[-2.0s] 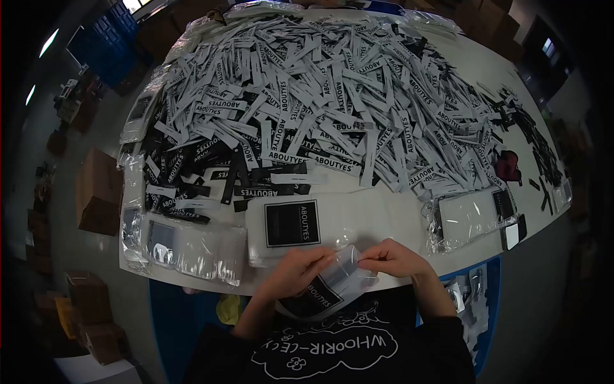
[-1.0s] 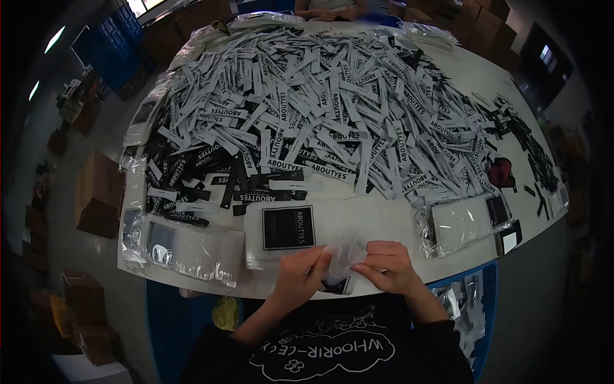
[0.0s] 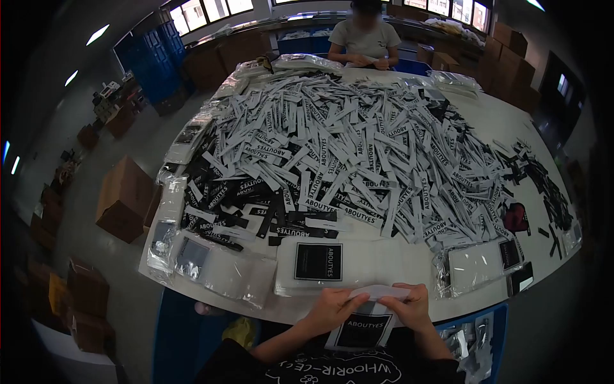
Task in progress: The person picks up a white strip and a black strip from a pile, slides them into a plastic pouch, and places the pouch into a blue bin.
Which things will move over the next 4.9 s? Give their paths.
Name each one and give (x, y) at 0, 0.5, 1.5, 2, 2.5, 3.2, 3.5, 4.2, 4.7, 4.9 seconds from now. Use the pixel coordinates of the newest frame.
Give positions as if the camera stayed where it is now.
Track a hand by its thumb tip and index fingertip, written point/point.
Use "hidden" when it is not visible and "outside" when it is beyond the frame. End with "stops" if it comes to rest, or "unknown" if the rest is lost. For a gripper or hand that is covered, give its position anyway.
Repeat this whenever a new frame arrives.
clear plastic pouch with black label: (366, 319) (456, 349) hidden hidden hidden hidden hidden hidden hidden hidden
clear plastic pouch with black label: (341, 263) (341, 263) (341, 263) (341, 263) (339, 267) (346, 298) (334, 291) (340, 293) (358, 297) (363, 297)
pair of white and black label strips: hidden hidden (399, 203) (428, 286) (410, 297) (376, 310) (372, 312) (394, 306) (446, 280) (412, 278)
left hand: (367, 298)/(367, 296) (361, 283)/(361, 268) (353, 282)/(354, 273) (364, 295)/(365, 276) (362, 290)/(362, 270) (364, 307)/(359, 296) (365, 303)/(362, 291) (364, 314)/(370, 310) (381, 315)/(386, 278) (387, 316)/(382, 277)
right hand: (380, 304)/(379, 296) (467, 340)/(475, 335) (392, 205)/(389, 217) (427, 271)/(422, 280) (403, 290)/(404, 302) (360, 316)/(366, 309) (360, 315)/(367, 285) (380, 313)/(375, 290) (448, 281)/(440, 265) (408, 278)/(401, 268)

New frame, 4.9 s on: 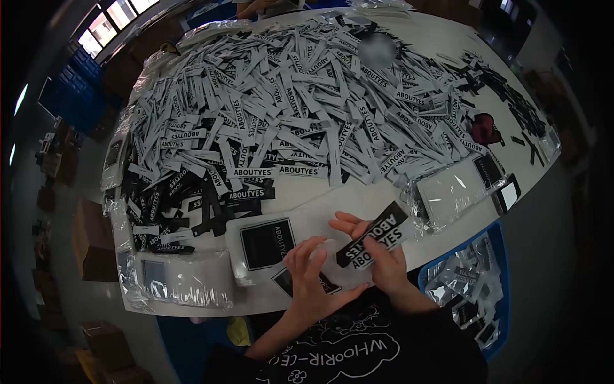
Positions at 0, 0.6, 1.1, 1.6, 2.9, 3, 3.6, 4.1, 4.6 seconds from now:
clear plastic pouch with black label: (321, 273) (331, 285) (332, 272) (347, 283) hidden hidden hidden hidden hidden
clear plastic pouch with black label: (290, 236) (290, 236) (290, 236) (290, 236) (290, 236) (290, 236) (290, 236) (290, 236) (298, 246)
pair of white and black label strips: (373, 237) (343, 274) hidden hidden hidden hidden hidden hidden hidden
pair of white and black label strips: hidden hidden hidden hidden (234, 194) (237, 188) (258, 158) (422, 217) (395, 227)
left hand: (361, 284)/(332, 247) (322, 270)/(325, 260) (323, 268)/(320, 268) (333, 263)/(329, 274) (327, 261)/(304, 232) (326, 262)/(303, 230) (324, 261)/(305, 237) (298, 248)/(293, 232) (311, 260)/(309, 239)
right hand: (368, 239)/(355, 229) (364, 265)/(356, 257) (349, 271)/(339, 260) (362, 273)/(357, 264) (246, 204)/(240, 194) (243, 198)/(235, 188) (252, 165)/(257, 160) (409, 200)/(410, 198) (380, 221)/(383, 234)

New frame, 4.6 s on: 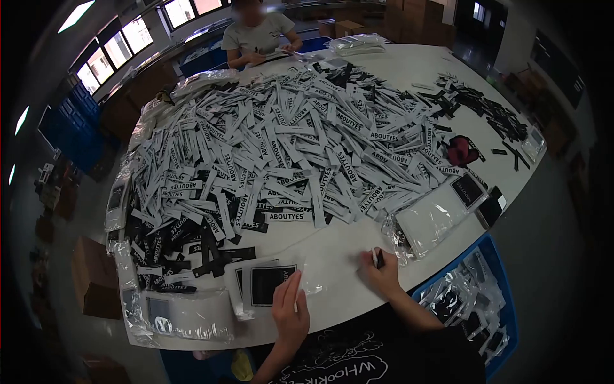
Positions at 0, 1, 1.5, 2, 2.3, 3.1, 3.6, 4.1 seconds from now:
clear plastic pouch with black label: (288, 282) (273, 297) (266, 315) (299, 312) (306, 308) (311, 324) (340, 330) (328, 326)
pair of white and black label strips: (377, 258) (300, 309) (321, 313) (391, 267) (370, 284) (338, 292) (335, 331) (328, 328)
left hand: (299, 293)/(295, 275) (302, 310)/(295, 301) (304, 345)/(289, 341) (336, 317)/(322, 294) (346, 312)/(328, 293) (309, 311)/(303, 303) (331, 329)/(325, 324) (321, 318)/(313, 319)
right hand: (363, 255)/(367, 266) (312, 313)/(295, 293) (304, 320)/(293, 303) (379, 259)/(374, 254) (365, 275)/(348, 273) (332, 286)/(327, 274) (337, 329)/(339, 329) (334, 315)/(339, 321)

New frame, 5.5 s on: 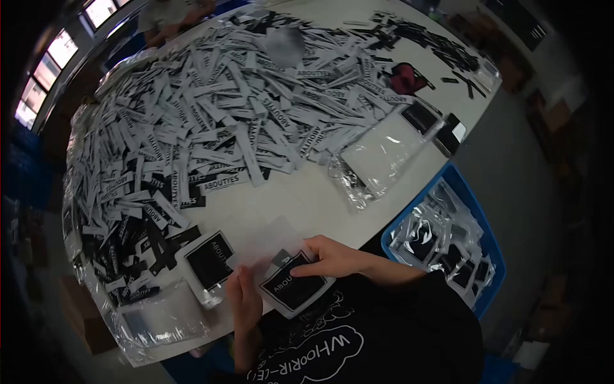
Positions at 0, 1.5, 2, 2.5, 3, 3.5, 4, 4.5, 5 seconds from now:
clear plastic pouch with black label: (225, 250) (225, 250) (225, 250) (225, 250) (215, 260) (256, 265) (230, 281) (222, 278) (260, 278)
pair of white and black label strips: hidden (190, 229) (265, 198) (328, 229) (327, 252) (293, 270) (265, 277) (278, 254) (326, 211)
left hand: (245, 263)/(260, 256) (265, 264)/(239, 242) (256, 262)/(238, 245) (239, 263)/(231, 249) (208, 272)/(205, 260) (277, 292)/(261, 266) (262, 279)/(249, 271) (262, 297)/(249, 292) (290, 278)/(258, 248)
right hand: (299, 270)/(293, 261) (197, 238)/(198, 222) (254, 187)/(258, 176) (322, 225)/(323, 223) (310, 250)/(319, 257) (278, 287)/(278, 276) (269, 284)/(248, 263) (265, 274)/(263, 262) (324, 209)/(314, 205)

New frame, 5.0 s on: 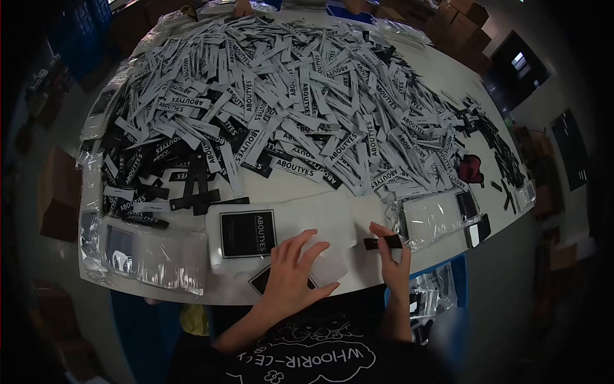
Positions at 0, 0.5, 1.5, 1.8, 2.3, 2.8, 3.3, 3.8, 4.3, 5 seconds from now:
clear plastic pouch with black label: (302, 272) (313, 275) (314, 296) (315, 297) (314, 292) (320, 289) (330, 287) (404, 305) stops
pair of white and black label strips: (383, 242) (354, 262) (318, 288) (319, 289) hidden hidden hidden hidden hidden hidden
pair of white and black label strips: hidden hidden hidden hidden hidden hidden hidden hidden (307, 168) (393, 232)
left hand: (330, 284)/(325, 245) (339, 277)/(316, 230) (306, 278)/(304, 281) (309, 279)/(306, 281) (310, 279)/(302, 282) (320, 279)/(322, 274) (325, 269)/(323, 266) (295, 247)/(288, 236) (288, 246)/(287, 239) (308, 260)/(297, 232)
right hand: (382, 240)/(375, 232) (346, 259)/(340, 252) (343, 283)/(329, 277) (338, 289)/(321, 281) (331, 290)/(317, 281) (330, 281)/(322, 272) (344, 281)/(337, 272) (417, 260)/(419, 253) (308, 178)/(317, 165) (379, 221)/(379, 225)

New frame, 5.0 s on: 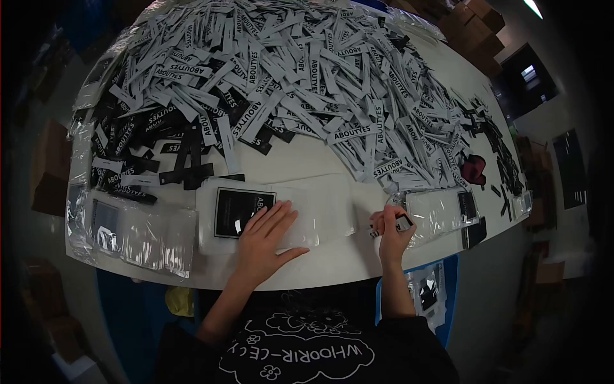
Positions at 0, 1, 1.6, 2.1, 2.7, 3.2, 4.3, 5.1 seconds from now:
clear plastic pouch with black label: (269, 215) (264, 215) (268, 239) (255, 238) (282, 250) (304, 255) (331, 294) (321, 279)
pair of white and black label strips: (395, 225) (386, 237) (325, 264) (296, 269) (364, 261) (391, 234) (333, 294) (325, 272)
left hand: (304, 248)/(294, 216) (271, 237)/(270, 206) (294, 270)/(286, 252) (287, 262)/(280, 252) (327, 302)/(347, 260) (329, 279)/(337, 244) (330, 292)/(319, 286) (314, 259)/(318, 256)
right hand: (382, 212)/(381, 216) (367, 224)/(365, 238) (297, 276)/(300, 266) (299, 265)/(292, 234) (333, 279)/(330, 257) (390, 229)/(382, 220) (339, 289)/(332, 283) (340, 258)/(335, 251)

